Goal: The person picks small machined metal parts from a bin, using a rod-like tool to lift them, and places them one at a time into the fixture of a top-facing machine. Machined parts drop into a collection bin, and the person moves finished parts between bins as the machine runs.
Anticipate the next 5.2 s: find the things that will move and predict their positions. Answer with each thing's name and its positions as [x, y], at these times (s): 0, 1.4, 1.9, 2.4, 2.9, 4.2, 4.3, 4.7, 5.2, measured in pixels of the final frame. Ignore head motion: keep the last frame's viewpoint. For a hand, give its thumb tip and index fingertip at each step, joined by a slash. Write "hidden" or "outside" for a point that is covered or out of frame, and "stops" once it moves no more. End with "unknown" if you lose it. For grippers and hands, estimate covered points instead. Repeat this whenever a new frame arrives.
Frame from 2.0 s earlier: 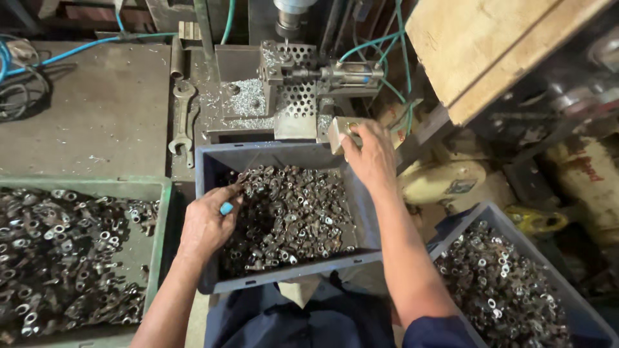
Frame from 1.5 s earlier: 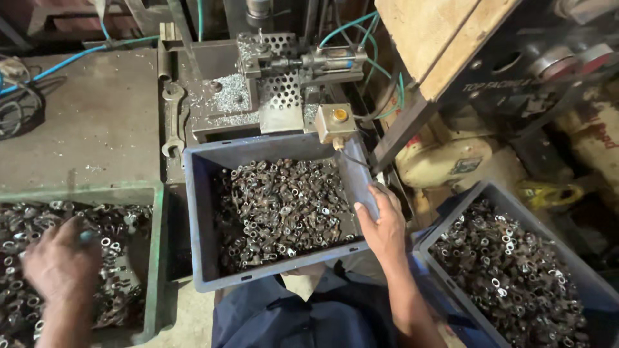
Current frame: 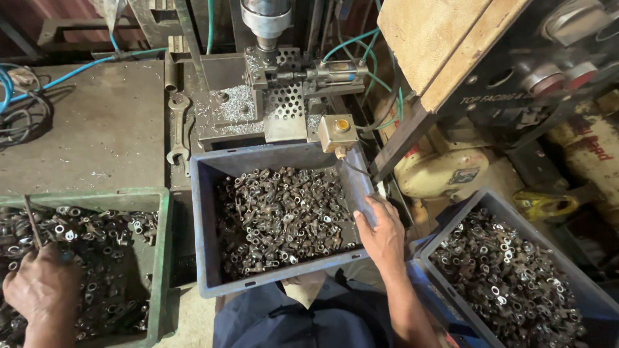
blue-handled screwdriver: [39, 242] [238, 225] [229, 244] [222, 230] [233, 109] [240, 230] stops
small metal rocker arm: hidden [321, 219] [376, 198] [374, 197] [363, 197] [293, 69] [293, 78] [288, 97] [282, 82]
left hand: [67, 257]/[57, 260] [252, 246]/[245, 241] [239, 268]/[235, 257] [230, 249]/[219, 234] [237, 113]/[235, 102] [240, 249]/[240, 226] [240, 248]/[240, 226] [241, 260]/[243, 228] [242, 251]/[242, 228]
right hand: [358, 212]/[368, 197] [321, 229]/[320, 215] [377, 202]/[381, 196] [368, 206]/[372, 195] [364, 208]/[366, 200] [302, 68]/[300, 63] [300, 81]/[298, 81] [302, 97]/[300, 93] [295, 77]/[296, 81]

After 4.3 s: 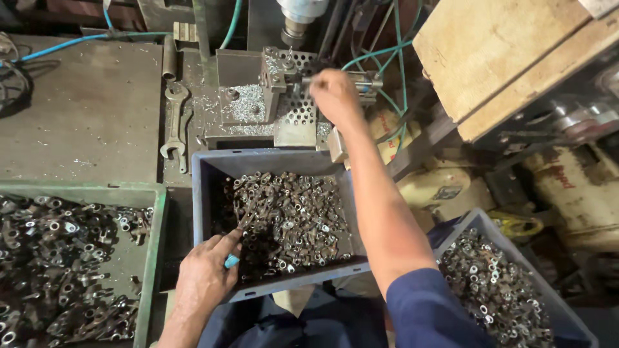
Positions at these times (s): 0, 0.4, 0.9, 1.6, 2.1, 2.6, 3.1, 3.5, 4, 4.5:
blue-handled screwdriver: [239, 232] [241, 234] [241, 232] [235, 232] [181, 240] [120, 249] [51, 259] [251, 253] [225, 238] [223, 240]
small metal rocker arm: [309, 85] [302, 104] [294, 87] [291, 82] stops
small metal rocker arm: hidden hidden hidden hidden hidden hidden [106, 241] [284, 259] [374, 213] [372, 217]
left hand: [235, 253]/[238, 230] [236, 266]/[242, 232] [238, 257]/[240, 232] [234, 255]/[237, 234] [59, 245]/[53, 238] [36, 258]/[25, 255] [93, 242]/[89, 243] [270, 245]/[274, 249] [235, 256]/[232, 247] [231, 265]/[231, 242]
right hand: [311, 88]/[309, 87] [311, 104]/[308, 99] [303, 83]/[304, 86] [342, 151]/[356, 137] [361, 229]/[374, 213] [358, 228]/[368, 214] [347, 228]/[356, 211] [291, 261]/[289, 241] [370, 218]/[372, 209] [368, 223]/[373, 211]

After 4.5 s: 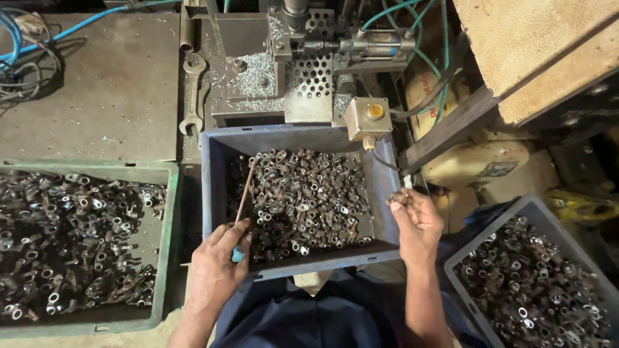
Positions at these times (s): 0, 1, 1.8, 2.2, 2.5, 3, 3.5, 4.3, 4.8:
blue-handled screwdriver: [239, 217] [235, 212] [282, 51] [237, 188] [253, 214] [255, 217] [249, 220] [143, 172] [131, 176]
small metal rocker arm: [399, 198] [391, 192] [383, 194] [382, 181] [318, 92] [309, 53] [299, 44] stops
left hand: [246, 243]/[247, 220] [241, 217]/[236, 201] [262, 59]/[261, 53] [243, 195]/[242, 177] [251, 239]/[257, 218] [253, 243]/[259, 221] [248, 240]/[254, 214] [154, 197]/[155, 190] [143, 189]/[147, 189]
right hand: [396, 204]/[402, 191] [391, 193]/[392, 185] [376, 201]/[377, 191] [384, 182]/[382, 173] [331, 97]/[330, 89] [321, 44]/[321, 43] [368, 115]/[381, 100] [373, 206]/[384, 190] [370, 206]/[379, 193]

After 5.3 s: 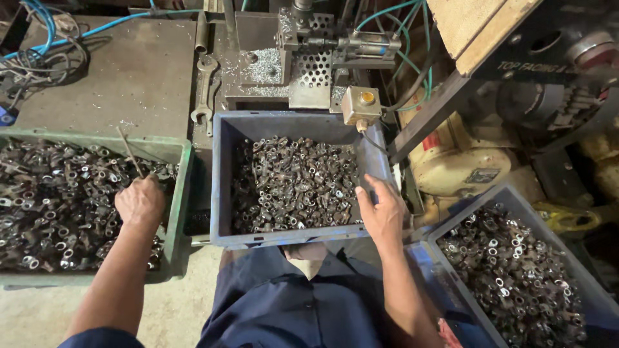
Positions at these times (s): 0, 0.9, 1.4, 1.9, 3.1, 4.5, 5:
blue-handled screwdriver: [139, 171] [269, 176] [249, 179] [264, 189] [271, 48] [312, 46] [248, 166]
small metal rocker arm: hidden [300, 204] [334, 195] [353, 188] [350, 182] [343, 186] [335, 137]
left hand: [151, 185]/[152, 187] [298, 202]/[290, 193] [259, 211]/[245, 166] [263, 222]/[258, 184] [262, 60]/[261, 49] [292, 43]/[286, 49] [254, 165]/[255, 157]
right hand: [361, 189]/[368, 176] [303, 210]/[299, 186] [329, 199]/[333, 187] [347, 191]/[353, 180] [352, 192]/[353, 185] [348, 195]/[347, 187] [346, 146]/[343, 139]

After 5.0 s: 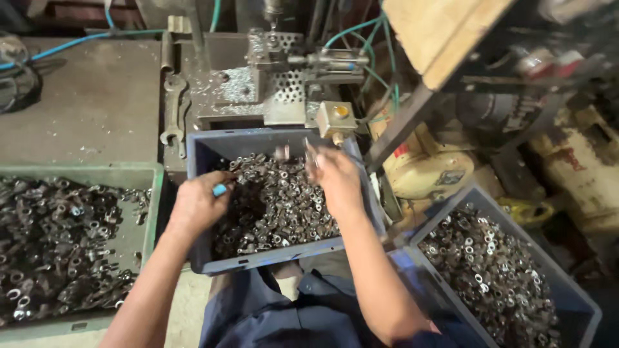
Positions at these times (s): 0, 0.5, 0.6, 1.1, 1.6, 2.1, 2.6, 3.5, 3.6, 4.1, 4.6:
blue-handled screwdriver: [224, 187] [233, 185] [233, 186] [228, 183] [142, 189] hidden hidden [231, 204] [252, 208] stops
small metal rocker arm: [310, 152] [286, 72] [285, 71] [274, 57] stops
small metal rocker arm: hidden hidden hidden hidden hidden hidden hidden [257, 217] [264, 215] [353, 211] [382, 213]
left hand: [230, 185]/[231, 177] [234, 193]/[236, 175] [233, 191]/[235, 176] [231, 188]/[232, 171] [155, 183]/[150, 171] [103, 242]/[99, 247] [101, 235]/[96, 242] [254, 242]/[249, 220] [262, 258]/[259, 232] [261, 244]/[258, 228] [253, 253]/[256, 227]
right hand: [322, 159]/[318, 152] [296, 72]/[298, 72] [295, 68]/[296, 68] [332, 113]/[343, 101] [320, 218]/[327, 203] [346, 214]/[383, 193] [495, 256]/[500, 261] [277, 210]/[257, 208] [280, 210]/[265, 207] [366, 211]/[361, 197] [455, 212]/[458, 206]

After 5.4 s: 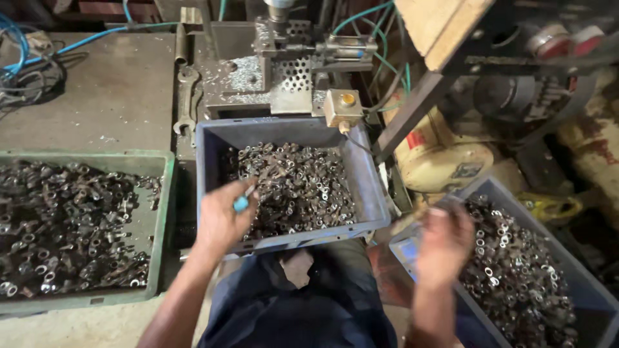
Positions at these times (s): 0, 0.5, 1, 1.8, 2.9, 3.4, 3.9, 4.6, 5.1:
blue-handled screwdriver: [250, 192] [278, 56] [211, 117] [264, 68] [237, 171] [222, 145] [139, 161] [136, 168] [108, 206]
small metal rocker arm: [443, 206] [332, 195] [336, 197] [330, 194] [288, 51] stops
left hand: [256, 193]/[253, 181] [255, 56]/[250, 59] [231, 123]/[229, 113] [274, 77]/[269, 78] [239, 174]/[240, 161] [222, 161]/[219, 149] [143, 184]/[151, 177] [143, 190]/[146, 189] [145, 203]/[138, 197]
right hand: [438, 214]/[447, 207] [333, 210]/[334, 201] [336, 202]/[336, 196] [335, 204]/[335, 196] [297, 63]/[299, 55] [347, 116]/[358, 99] [344, 192]/[351, 178] [338, 197]/[345, 185] [308, 206]/[312, 189]

